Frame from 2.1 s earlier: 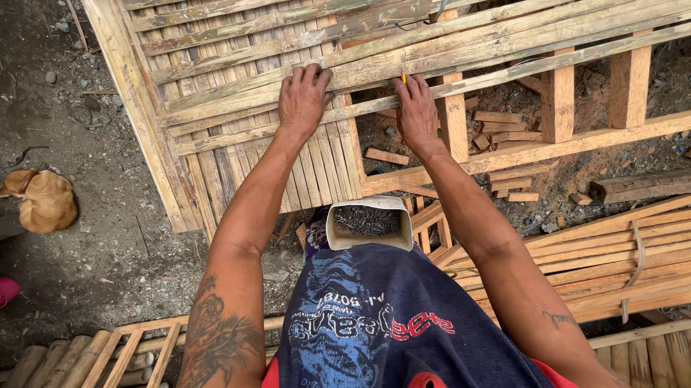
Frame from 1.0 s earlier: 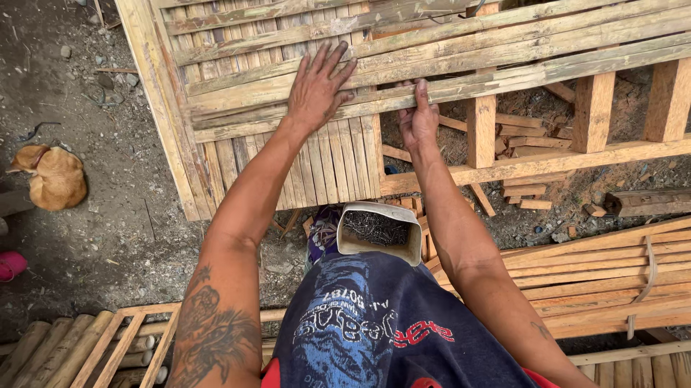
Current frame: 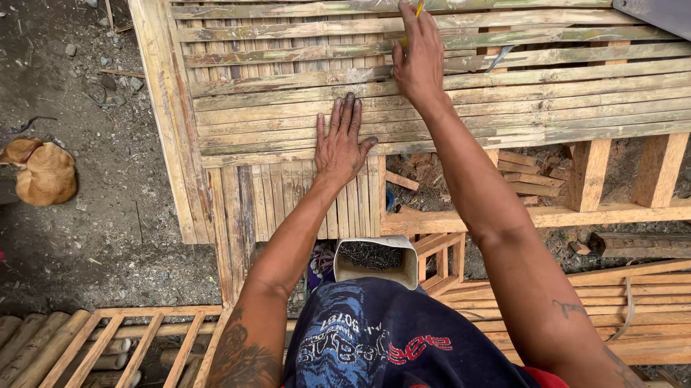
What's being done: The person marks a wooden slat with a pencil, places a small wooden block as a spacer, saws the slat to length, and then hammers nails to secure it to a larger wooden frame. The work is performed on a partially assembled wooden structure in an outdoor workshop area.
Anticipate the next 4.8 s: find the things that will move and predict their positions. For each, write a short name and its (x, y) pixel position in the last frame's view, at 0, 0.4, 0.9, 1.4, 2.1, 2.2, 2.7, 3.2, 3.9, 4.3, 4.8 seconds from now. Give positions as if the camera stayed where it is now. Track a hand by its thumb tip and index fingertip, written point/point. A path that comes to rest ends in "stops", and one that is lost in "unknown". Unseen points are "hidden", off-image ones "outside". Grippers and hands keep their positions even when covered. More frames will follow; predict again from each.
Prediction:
yellow pencil: (419, 9) outside outside outside outside outside (403, 14) (406, 17) (401, 38) (404, 51) (400, 52)
bunch of greenish bamboo slats: (432, 13) outside outside (411, 6) outside stops
left hand: (377, 140)/(357, 102) (379, 83)/(351, 43) (383, 13)/outside (364, 25)/outside (365, 22)/outside (365, 25)/outside (365, 24)/outside stops
right hand: (397, 41)/(408, 1) outside outside outside outside outside (394, 8)/(396, 15) (398, 16)/(400, 22) (394, 29)/(396, 35) (396, 41)/(396, 41) (394, 45)/(396, 50)

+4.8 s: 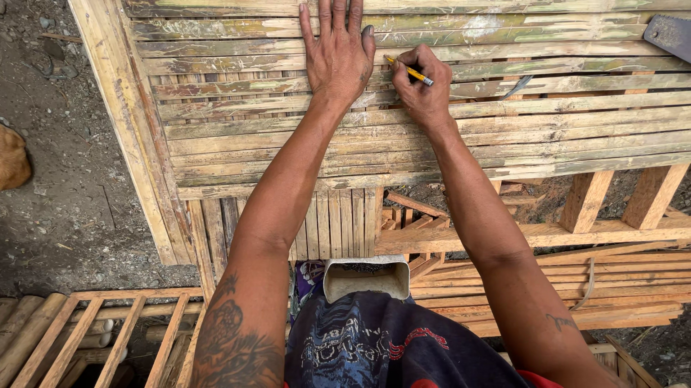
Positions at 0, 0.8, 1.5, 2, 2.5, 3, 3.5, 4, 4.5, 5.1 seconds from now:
yellow pencil: (410, 71) (407, 84) (405, 106) (419, 92) (424, 118) (406, 112) (407, 115) (405, 128) (403, 146) (401, 160)
left hand: (371, 28)/outside (369, 25)/outside (369, 27)/(355, 3) (371, 19)/(357, 2) (372, 124)/(353, 77) stops
right hand: (404, 62)/(406, 69) (399, 73)/(404, 81) (398, 96)/(403, 101) (408, 83)/(413, 89) (414, 104)/(417, 102) (398, 105)/(399, 110) (396, 110)/(399, 117) (394, 120)/(399, 124) (392, 142)/(395, 147) (391, 150)/(396, 156)

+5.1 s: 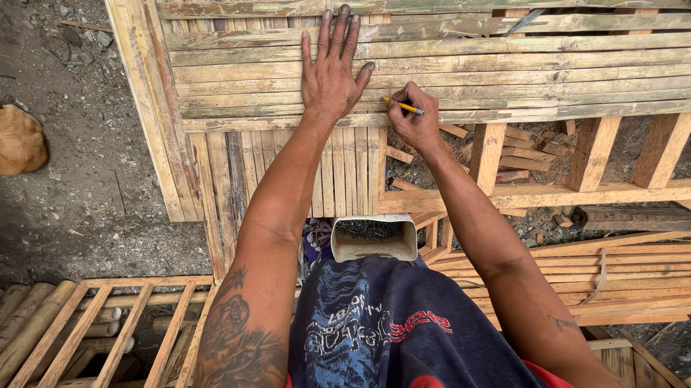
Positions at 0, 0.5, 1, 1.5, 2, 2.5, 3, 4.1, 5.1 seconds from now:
yellow pencil: (404, 106) (407, 106) (402, 118) (403, 132) (400, 125) (396, 123) (385, 106) outside outside
left hand: (373, 64)/(356, 17) (372, 63)/(357, 15) (370, 68)/(354, 21) (372, 67)/(355, 18) (372, 66)/(356, 17) (372, 65)/(357, 18) (360, 134)/(365, 120) (432, 165)/(438, 156) (454, 182)/(448, 176)
right hand: (394, 96)/(398, 102) (398, 100)/(401, 106) (391, 113)/(396, 119) (395, 124)/(397, 126) (394, 122)/(399, 128) (392, 128)/(399, 127) (368, 118)/(373, 122) (431, 166)/(427, 166) (482, 198)/(479, 197)

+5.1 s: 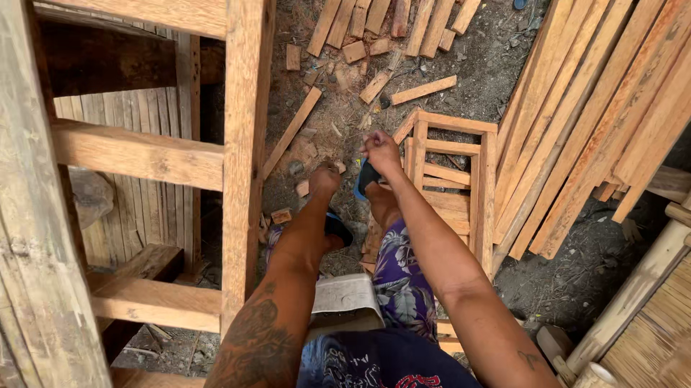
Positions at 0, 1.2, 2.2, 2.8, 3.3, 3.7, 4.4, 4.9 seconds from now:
long wooden spacer block: hidden (371, 82) outside outside outside outside outside outside
left hand: (335, 166)/(331, 165) (365, 104)/(348, 74) outside outside outside outside outside outside
right hand: (365, 136)/(363, 139) (400, 115)/(400, 86) outside outside/(136, 365) (41, 386)/outside (42, 354)/outside outside outside

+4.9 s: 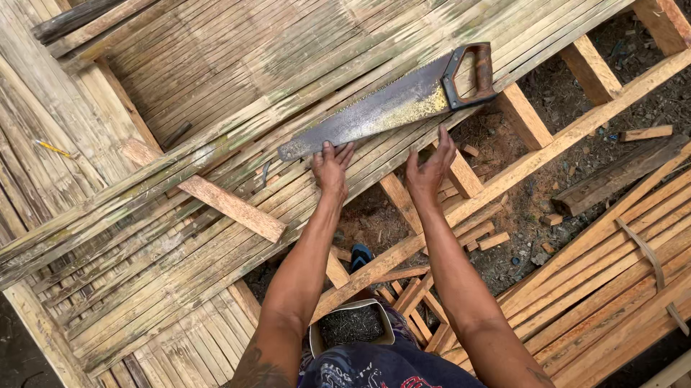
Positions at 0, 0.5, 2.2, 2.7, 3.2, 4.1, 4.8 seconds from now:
hand saw with black and brown handle: (394, 105) (143, 247) outside outside outside outside outside
bunch of greenish bamboo slats: (173, 169) (173, 169) hidden hidden hidden (197, 166) (200, 169)
left hand: (327, 145)/(333, 148) (127, 195)/(148, 191) unknown
right hand: (413, 148)/(442, 125) (325, 199)/(329, 190) (164, 282)/(174, 277) (152, 266)/(156, 262) (157, 252)/(158, 241) (161, 268)/(163, 255) (162, 263)/(162, 257)

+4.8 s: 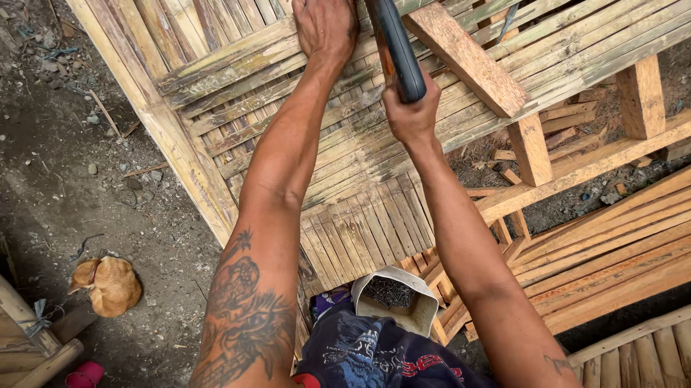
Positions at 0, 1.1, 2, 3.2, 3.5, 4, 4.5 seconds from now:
hand saw with black and brown handle: (379, 10) (391, 66) (393, 85) (391, 84) (390, 71) (396, 90) (393, 90)
left hand: outside/(336, 9) (338, 39)/outside (343, 46)/(337, 4) (337, 42)/outside (339, 46)/(338, 3) (341, 46)/outside (335, 46)/(332, 9)
right hand: (395, 116)/(395, 109) (413, 154)/(414, 136) (415, 161)/(415, 139) (410, 151)/(409, 139) (407, 154)/(409, 147) (413, 164)/(415, 149) (417, 180)/(420, 168)

